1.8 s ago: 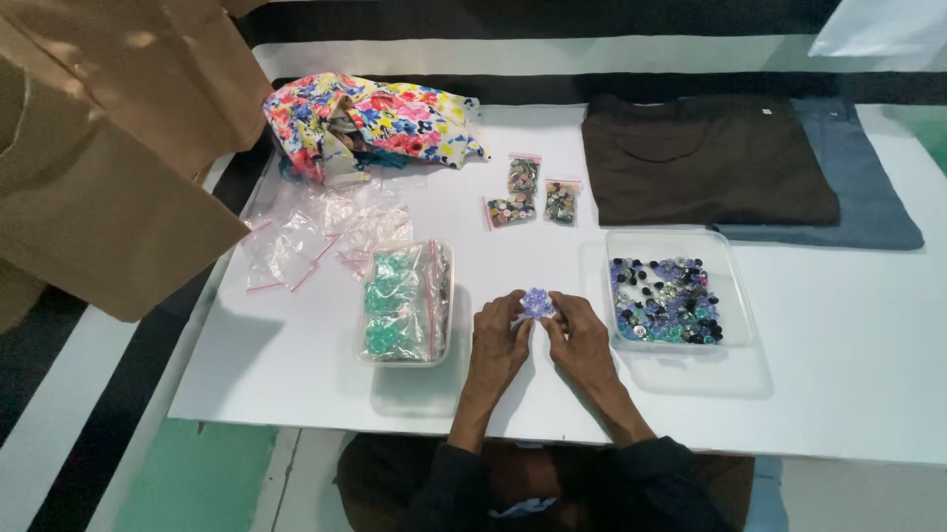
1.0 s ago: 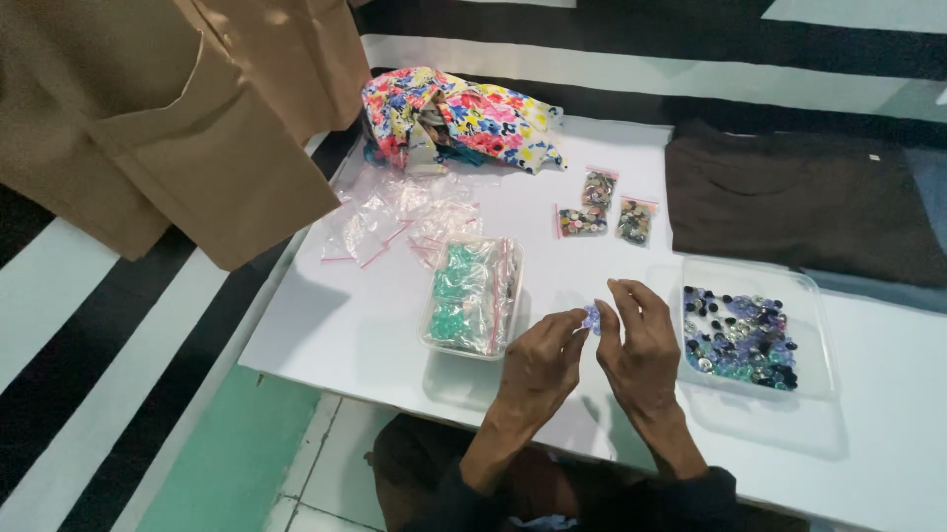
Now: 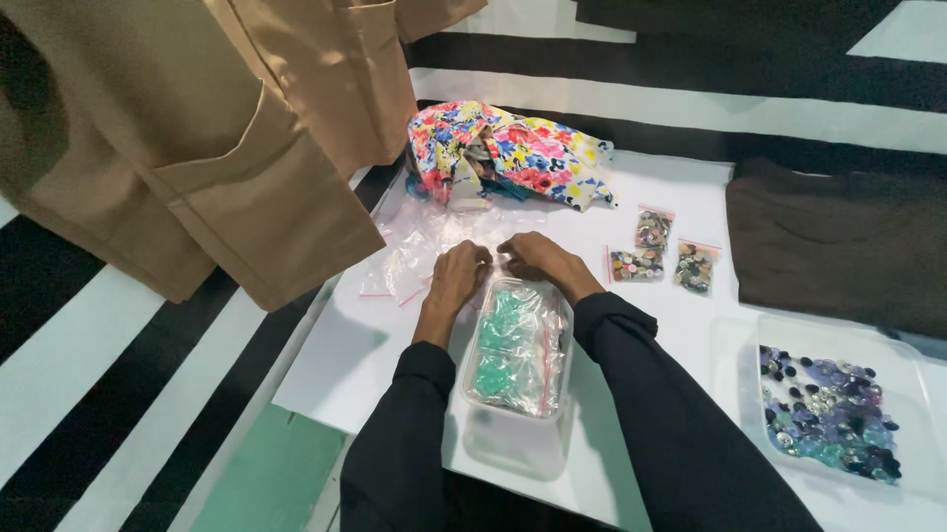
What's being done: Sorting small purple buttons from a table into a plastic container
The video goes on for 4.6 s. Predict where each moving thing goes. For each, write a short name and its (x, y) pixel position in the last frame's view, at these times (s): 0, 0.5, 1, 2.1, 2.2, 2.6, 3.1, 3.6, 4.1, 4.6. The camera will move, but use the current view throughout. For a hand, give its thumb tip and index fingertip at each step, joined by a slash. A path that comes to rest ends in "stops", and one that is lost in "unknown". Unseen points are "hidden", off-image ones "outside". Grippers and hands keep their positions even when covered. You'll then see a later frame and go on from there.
small clear zip bag: (497, 257) (491, 241) (500, 236) (628, 233) (638, 240) (638, 257) (638, 281) (646, 302) (661, 318) (657, 320)
left hand: (486, 264)/(490, 260) (483, 253)/(479, 238) (496, 256)/(494, 254) (623, 241)/(618, 232) (630, 248)/(625, 243) (648, 266)/(635, 270) (630, 266)/(631, 282) (642, 305)/(626, 274) (678, 318)/(665, 319) (647, 317)/(650, 315)
right hand: (504, 265)/(502, 258) (501, 240)/(495, 238) (518, 239)/(512, 234) (637, 252)/(630, 245) (649, 260)/(641, 253) (666, 286)/(663, 258) (662, 296)/(658, 292) (665, 313)/(663, 306) (668, 335)/(663, 328) (676, 325)/(673, 316)

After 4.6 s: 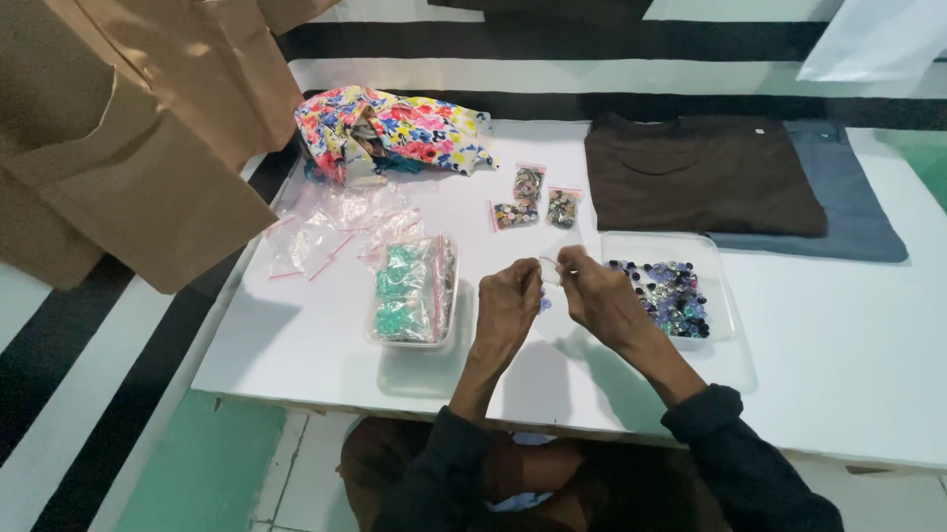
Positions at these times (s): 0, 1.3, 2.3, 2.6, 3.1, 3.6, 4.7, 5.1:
small clear zip bag: (547, 273) (553, 315) (531, 310) (530, 306) (510, 292) (507, 301) (509, 300) (497, 287)
left hand: (538, 272)/(541, 270) (551, 321)/(542, 316) (525, 303)/(528, 302) (523, 297)/(529, 287) (497, 286)/(497, 283) (496, 298)/(496, 293) (505, 294)/(504, 288) (487, 285)/(487, 280)
right hand: (565, 275)/(560, 267) (564, 316)/(565, 316) (549, 306)/(541, 296) (547, 305)/(539, 291) (542, 287)/(538, 257) (551, 301)/(537, 287) (520, 284)/(513, 269) (550, 287)/(544, 274)

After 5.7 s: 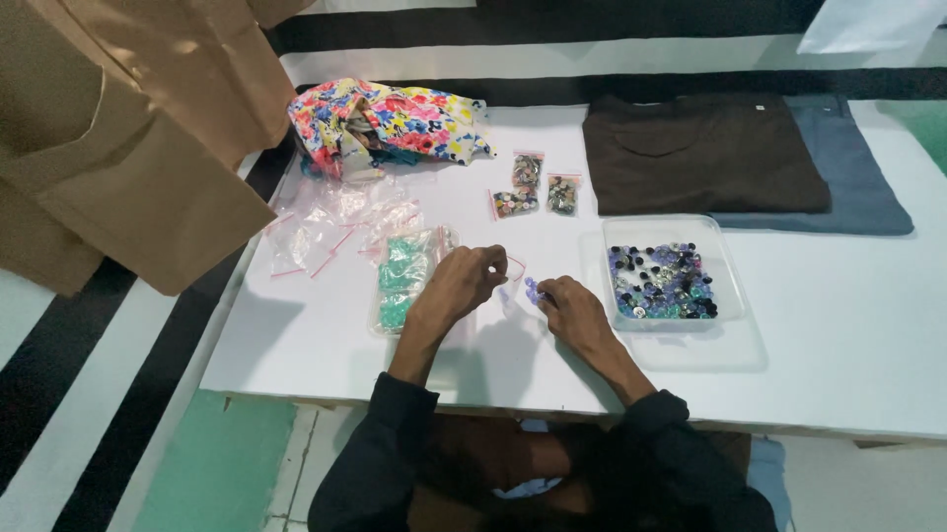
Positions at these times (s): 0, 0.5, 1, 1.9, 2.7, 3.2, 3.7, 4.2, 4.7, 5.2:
right hand: (540, 303)/(539, 288) (545, 292)/(544, 280) (519, 266)/(517, 252) (535, 299)/(542, 283) (537, 302)/(535, 295) (532, 297)/(532, 287) (533, 297)/(537, 290) (514, 270)/(510, 259) (547, 269)/(545, 261) (531, 295)/(531, 291)

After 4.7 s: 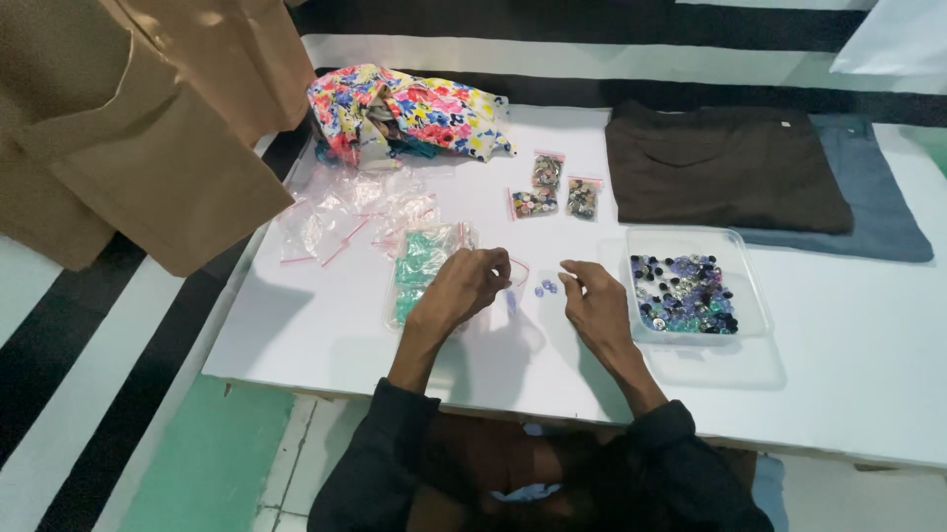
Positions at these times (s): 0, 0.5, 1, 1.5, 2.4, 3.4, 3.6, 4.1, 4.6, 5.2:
small clear zip bag: (513, 287) (520, 289) (527, 287) (529, 286) (535, 279) (542, 286) (545, 290) (546, 282) (550, 284) (486, 259)
bunch of light purple buttons: (546, 287) (548, 293) (533, 264) (535, 264) hidden (543, 301) (546, 303) (548, 298) (553, 303) (506, 263)
left hand: (504, 282)/(504, 281) (511, 285)/(510, 283) (524, 282)/(521, 281) (525, 280)/(522, 280) (525, 275)/(524, 274) (551, 278)/(549, 269) (550, 277)/(550, 271) (556, 286)/(549, 264) (561, 275)/(551, 263) (471, 248)/(457, 235)
right hand: (565, 272)/(563, 264) (544, 298)/(543, 293) (531, 268)/(528, 254) (535, 276)/(533, 252) (539, 292)/(549, 251) (555, 266)/(550, 266) (557, 267)/(550, 269) (571, 266)/(565, 263) (566, 256)/(558, 257) (503, 266)/(506, 250)

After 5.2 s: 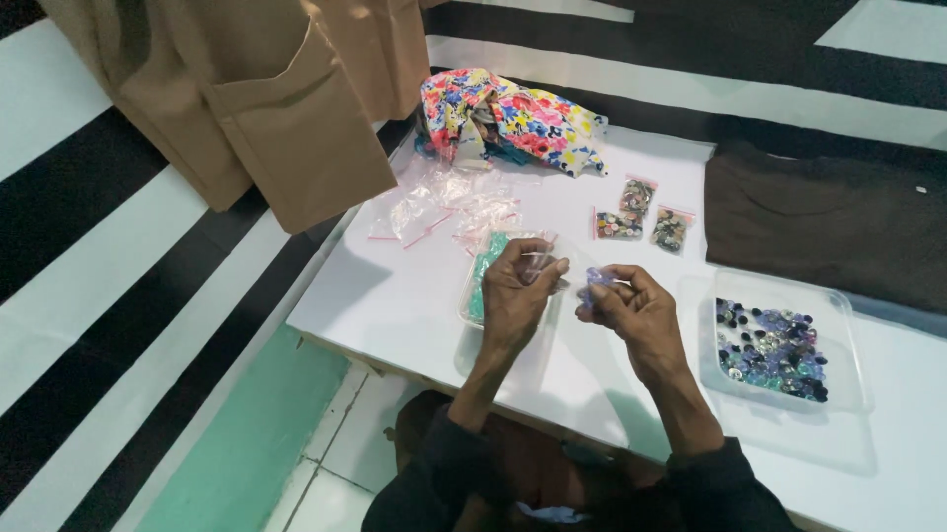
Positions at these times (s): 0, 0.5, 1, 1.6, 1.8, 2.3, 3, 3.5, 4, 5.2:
small clear zip bag: (574, 276) (511, 296) (512, 305) stops
bunch of light purple buttons: (595, 285) (521, 298) (518, 308) stops
left hand: (567, 263)/(554, 248) (493, 292)/(475, 273) (496, 303)/(501, 282) (500, 303)/(497, 275) (502, 303)/(498, 275) (505, 302)/(490, 262) (555, 306)/(546, 273) (742, 333)/(765, 330) (735, 326)/(737, 330) (743, 320)/(744, 323)
right hand: (595, 287)/(598, 272) (524, 303)/(540, 277) (511, 342)/(510, 303) (511, 347)/(519, 306) (511, 346)/(520, 306) (516, 348)/(529, 302) (618, 335)/(635, 297) (789, 330)/(771, 318) (770, 335)/(769, 330) (779, 331)/(781, 325)

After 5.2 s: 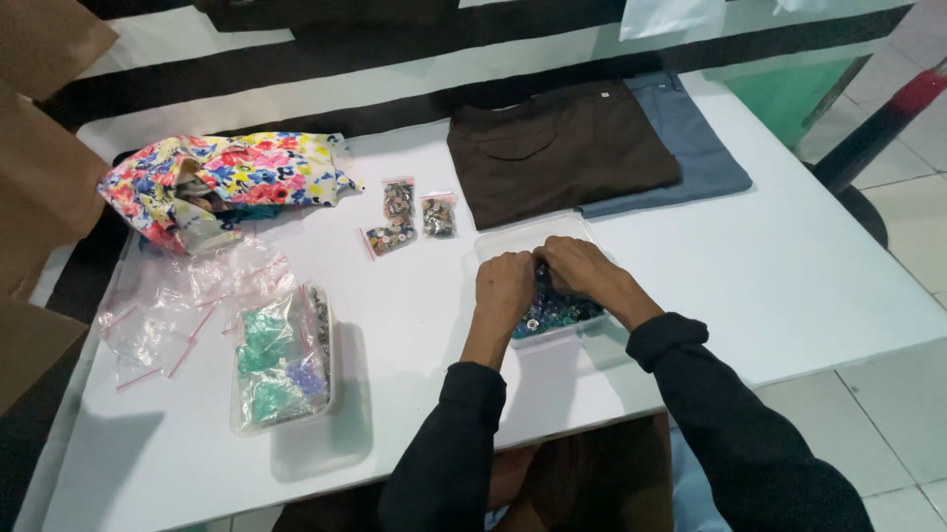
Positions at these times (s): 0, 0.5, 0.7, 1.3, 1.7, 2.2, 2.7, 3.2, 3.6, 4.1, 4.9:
dark purple button: hidden hidden hidden hidden hidden hidden (515, 245) (525, 241) (526, 243) (507, 247) (444, 302)
dark purple button: hidden hidden hidden hidden hidden hidden (528, 268) (541, 244) (552, 247) (514, 249) (451, 301)
left hand: (520, 272)/(524, 273) (519, 276)/(521, 272) (519, 264)/(526, 258) (515, 267)/(524, 257) (522, 262)/(527, 268) (516, 256)/(521, 251) (516, 247)/(521, 236) (513, 234)/(525, 231) (522, 243)/(528, 236) (512, 253)/(506, 235) (440, 312)/(443, 297)
right hand: (549, 267)/(549, 261) (544, 249)/(541, 236) (550, 244)/(543, 240) (554, 249)/(545, 243) (557, 262)/(548, 249) (547, 271)/(538, 271) (531, 273)/(527, 268) (548, 237)/(536, 234) (555, 235)/(539, 238) (514, 247)/(510, 236) (453, 303)/(446, 292)

